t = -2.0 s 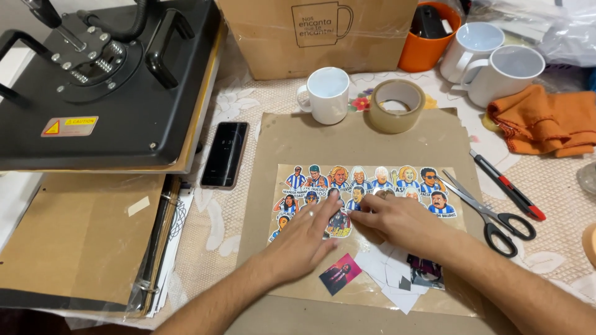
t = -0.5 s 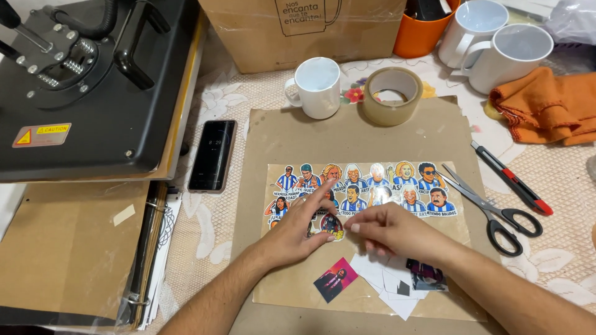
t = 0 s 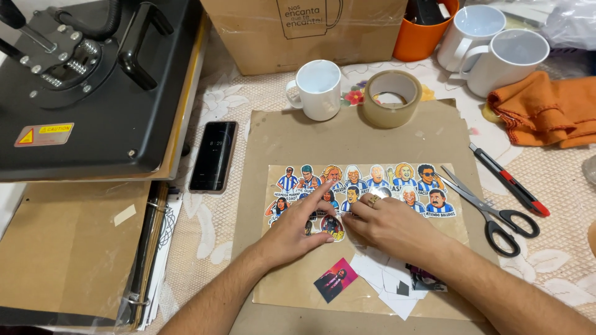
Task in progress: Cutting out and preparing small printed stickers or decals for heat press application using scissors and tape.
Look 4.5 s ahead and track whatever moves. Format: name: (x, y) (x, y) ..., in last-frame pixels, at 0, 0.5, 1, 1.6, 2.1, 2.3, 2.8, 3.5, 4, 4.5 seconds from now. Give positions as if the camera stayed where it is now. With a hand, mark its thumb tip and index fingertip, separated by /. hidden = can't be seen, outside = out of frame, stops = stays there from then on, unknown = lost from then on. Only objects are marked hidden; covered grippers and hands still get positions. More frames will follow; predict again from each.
pink and black rectangular sticker: (335, 280) (335, 280) (335, 280) (335, 280) (347, 278) (347, 277) (355, 233) (472, 175) (456, 168) (349, 273)
left hand: (332, 239)/(332, 180) (331, 241)/(331, 184) (344, 260)/(346, 209) (341, 297)/(338, 246) (345, 294)/(336, 242) (345, 294)/(336, 244) (346, 241)/(325, 191) (478, 167)/(441, 98) (460, 166)/(427, 83) (355, 276)/(351, 230)
right hand: (358, 229)/(351, 220) (359, 233)/(356, 223) (442, 232)/(435, 209) (399, 282)/(385, 252) (352, 256)/(345, 235) (352, 255)/(344, 238) (366, 230)/(364, 202) (503, 225)/(498, 195) (510, 232)/(497, 202) (424, 304)/(428, 230)

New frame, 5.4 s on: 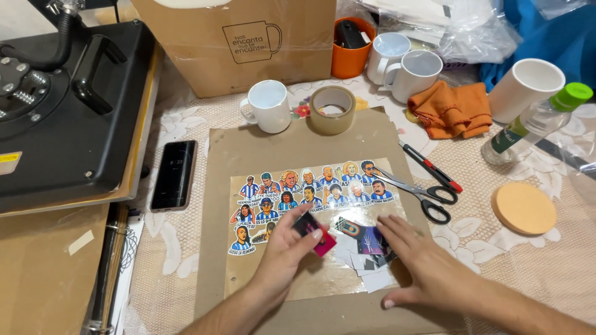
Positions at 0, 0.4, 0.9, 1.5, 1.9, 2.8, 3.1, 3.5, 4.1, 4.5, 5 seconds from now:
pink and black rectangular sticker: (314, 234) (351, 227) (339, 219) (337, 214) (337, 213) (319, 219) (320, 263) (316, 233) (296, 195) (338, 142) (323, 126)
black-handled scissors: (418, 193) (418, 193) (418, 193) (418, 193) (418, 193) (418, 193) (418, 193) (418, 193) (418, 193) (414, 195) (434, 130)
pile of printed cards and white paper cutouts: (367, 249) (372, 250) (359, 237) (352, 241) (344, 245) (389, 222) (354, 235) (339, 199) stops
left hand: (319, 235)/(310, 206) (356, 229)/(351, 195) (345, 220)/(336, 189) (342, 214)/(334, 187) (342, 212)/(332, 187) (322, 219)/(317, 200) (326, 267)/(318, 231) (323, 237)/(312, 201) (302, 197)/(292, 167) (349, 156)/(330, 97) (342, 139)/(271, 57)
right hand: (379, 309)/(377, 222) (368, 285)/(377, 222) (358, 269)/(366, 207) (370, 267)/(369, 230) (358, 267)/(357, 234) (397, 223)/(387, 204) (355, 235)/(353, 200) (365, 290)/(373, 241) (404, 200)/(403, 199) (420, 212)/(419, 193) (373, 170)/(387, 158)

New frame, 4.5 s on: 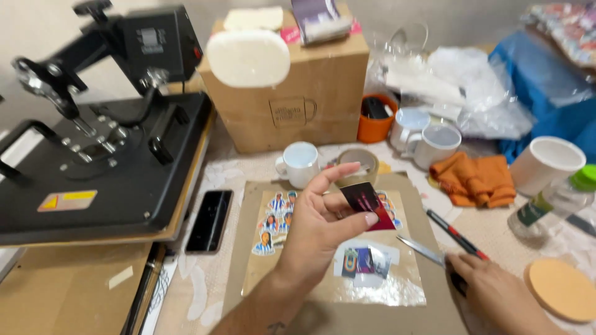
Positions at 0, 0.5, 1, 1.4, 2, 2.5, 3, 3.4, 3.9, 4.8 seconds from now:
pink and black rectangular sticker: (368, 207) (359, 196) (375, 204) (367, 203) (342, 197) (350, 203) (356, 203) (356, 203) (356, 204) (350, 195)
black-handled scissors: (440, 261) (454, 204) (464, 194) (455, 191) (400, 217) (382, 217) stops
left hand: (377, 220)/(361, 167) (373, 208)/(318, 137) (386, 210)/(342, 145) (383, 204)/(340, 141) (360, 194)/(316, 140) (367, 196)/(328, 149) (373, 196)/(334, 150) stops
right hand: (447, 279)/(445, 260) (398, 235)/(411, 224) (405, 214)/(427, 210) (398, 211)/(420, 207) (362, 236)/(379, 237) (354, 231)/(350, 208) (357, 228)/(357, 207) (358, 226)/(370, 235) (360, 232)/(373, 238) (360, 237)/(378, 247)

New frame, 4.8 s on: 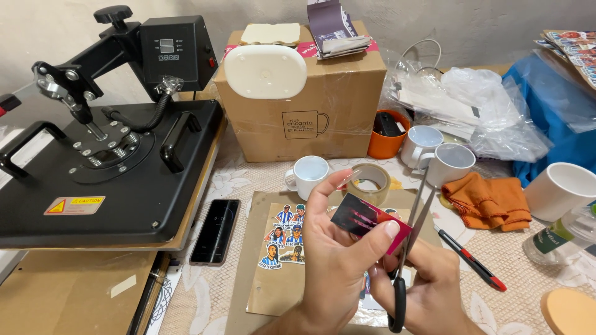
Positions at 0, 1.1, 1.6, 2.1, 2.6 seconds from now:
pink and black rectangular sticker: (371, 223) (367, 200) (386, 212) (385, 233) (379, 255)
black-handled scissors: (406, 248) (390, 249) (457, 258) (431, 254) (406, 260)
left hand: (394, 224)/(352, 176) (381, 217)/(337, 166) (398, 231)/(362, 172) (389, 226)/(353, 177) (387, 235)/(349, 182)
right hand: (378, 266)/(398, 279) (367, 273)/(385, 283) (401, 266)/(419, 268) (381, 264)/(402, 270) (367, 292)/(374, 250)

